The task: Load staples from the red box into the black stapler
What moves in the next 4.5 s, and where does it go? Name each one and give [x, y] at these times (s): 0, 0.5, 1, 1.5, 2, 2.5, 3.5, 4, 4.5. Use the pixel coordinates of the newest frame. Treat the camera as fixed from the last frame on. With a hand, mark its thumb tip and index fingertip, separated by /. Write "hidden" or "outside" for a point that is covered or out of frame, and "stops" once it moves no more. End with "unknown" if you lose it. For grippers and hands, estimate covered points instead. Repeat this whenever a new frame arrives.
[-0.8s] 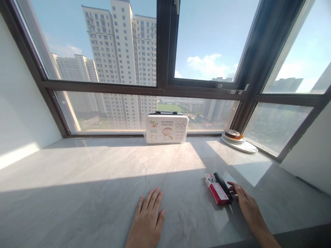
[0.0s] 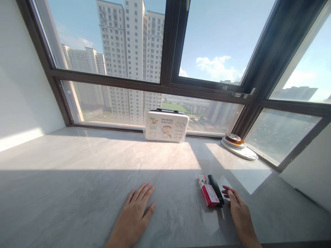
left hand: [154, 204]/[156, 189] [152, 202]/[155, 188] [149, 192]/[151, 178] [149, 192]/[151, 178] [149, 192]/[150, 179] outside unknown
right hand: [230, 191]/[224, 188] [228, 190]/[223, 188] [224, 190]/[221, 187] [222, 190]/[219, 188] [212, 208]/[210, 212] [166, 169]/[165, 178] [167, 170]/[165, 178] [167, 169]/[165, 178] [167, 174]/[165, 182]

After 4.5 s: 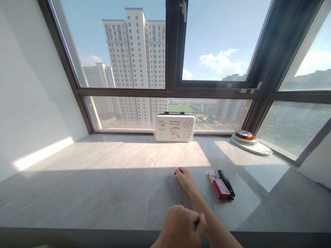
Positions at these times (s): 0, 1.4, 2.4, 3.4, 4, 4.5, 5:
black stapler: [227, 184] [170, 180] [180, 188] [169, 183] [179, 181] stops
red staple box: [221, 188] [158, 181] [146, 176] stops
small white box: [213, 176] [162, 171] [163, 165] stops
left hand: [204, 219]/[200, 236] [161, 182]/[155, 175] [138, 192]/[136, 186] [173, 208]/[173, 189] [169, 204]/[169, 188] [166, 203]/[167, 194] [165, 201]/[166, 192]
right hand: [178, 170]/[176, 176] [168, 175]/[169, 179] [180, 183]/[179, 182] [171, 183]/[169, 179] [198, 171]/[190, 171] [177, 191]/[180, 199] [172, 182]/[171, 186]

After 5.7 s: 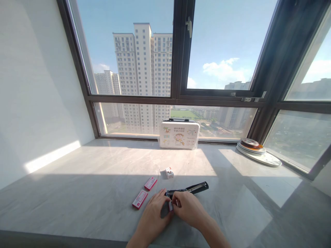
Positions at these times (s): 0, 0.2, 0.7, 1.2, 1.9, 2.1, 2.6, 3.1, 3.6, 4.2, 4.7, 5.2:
black stapler: [186, 191] [186, 191] [186, 191] [186, 191] [175, 191] [182, 187] [185, 187] [185, 188] [193, 200] [170, 194] [151, 192] [150, 192]
red staple box: [151, 183] [151, 183] [151, 183] [151, 183] [151, 183] [151, 183] [151, 183] [153, 184] [161, 175] [156, 181] [140, 182] [140, 181]
red staple box: [172, 205] [172, 206] [177, 208] [181, 208] [181, 208] [182, 208] [145, 199] hidden hidden hidden hidden hidden
small white box: [169, 172] [169, 172] [169, 172] [169, 172] [169, 172] [169, 172] [169, 172] [169, 172] [171, 174] [163, 182] [146, 181] [146, 181]
left hand: [170, 212]/[172, 204] [170, 213]/[171, 204] [171, 204]/[171, 212] [173, 207]/[177, 199] [179, 211]/[180, 206] [183, 212]/[182, 208] [150, 199]/[148, 199] [155, 196]/[155, 180] [172, 182]/[170, 169] [161, 192]/[164, 183] [142, 192]/[147, 184] [142, 191]/[147, 183]
right hand: [176, 205]/[174, 206] [178, 207]/[176, 207] [184, 199]/[189, 212] unknown

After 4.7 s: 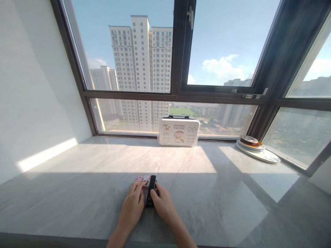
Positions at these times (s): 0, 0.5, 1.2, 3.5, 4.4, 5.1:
black stapler: [151, 191] [151, 191] [151, 192] [151, 192] [165, 189] [185, 189]
left hand: [142, 191]/[147, 182] [141, 189]/[147, 182] [182, 204]/[186, 190] [200, 221]/[203, 213] unknown
right hand: [152, 190]/[149, 187] [151, 190]/[149, 189] [189, 191]/[188, 180] [189, 195]/[187, 183] [168, 194]/[162, 181] [195, 176]/[192, 174]

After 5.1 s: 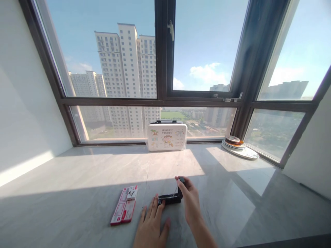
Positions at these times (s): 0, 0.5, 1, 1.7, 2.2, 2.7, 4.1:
red staple box: [128, 211] [128, 211] [161, 219] [176, 215] [166, 216] [174, 216] [176, 223]
strip of metal staples: hidden hidden hidden [171, 217] [176, 216] [180, 216] hidden
left hand: [165, 219]/[165, 202] [144, 218]/[139, 199] [154, 239]/[161, 225] [163, 226]/[165, 209] [165, 225]/[165, 209] [163, 226]/[164, 209] [162, 213]/[161, 207]
right hand: [181, 182]/[179, 179] [208, 200]/[205, 197] [175, 212]/[174, 215] [185, 206]/[188, 210] [174, 214]/[171, 215] [186, 216]/[185, 211] [167, 205]/[165, 205]

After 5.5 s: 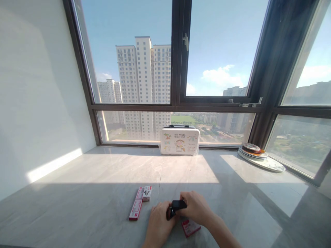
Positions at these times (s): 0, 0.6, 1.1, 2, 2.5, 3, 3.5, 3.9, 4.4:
black stapler: [176, 207] [202, 208] [187, 213] stops
red staple box: [140, 194] [140, 194] [140, 194] [140, 194] [140, 194] [137, 209] [169, 212] [180, 216] [181, 217]
red staple box: [136, 210] [136, 210] [136, 210] [157, 220] [182, 216] [186, 219] stops
red staple box: [191, 227] [182, 220] [180, 220] [182, 227] stops
left hand: [175, 215]/[174, 211] [177, 238]/[192, 217] [182, 240]/[181, 213] [156, 231]/[157, 215] [181, 226]/[179, 199] [136, 221]/[135, 213] [171, 222]/[169, 201] [184, 239]/[183, 204] [157, 194]/[154, 189]
right hand: [180, 213]/[183, 205] [197, 203]/[203, 215] [186, 210]/[185, 207] [188, 212]/[187, 208] [187, 212]/[186, 209] [188, 211]/[187, 208] [188, 212]/[187, 209] [188, 212]/[187, 210] [190, 220]/[193, 207]

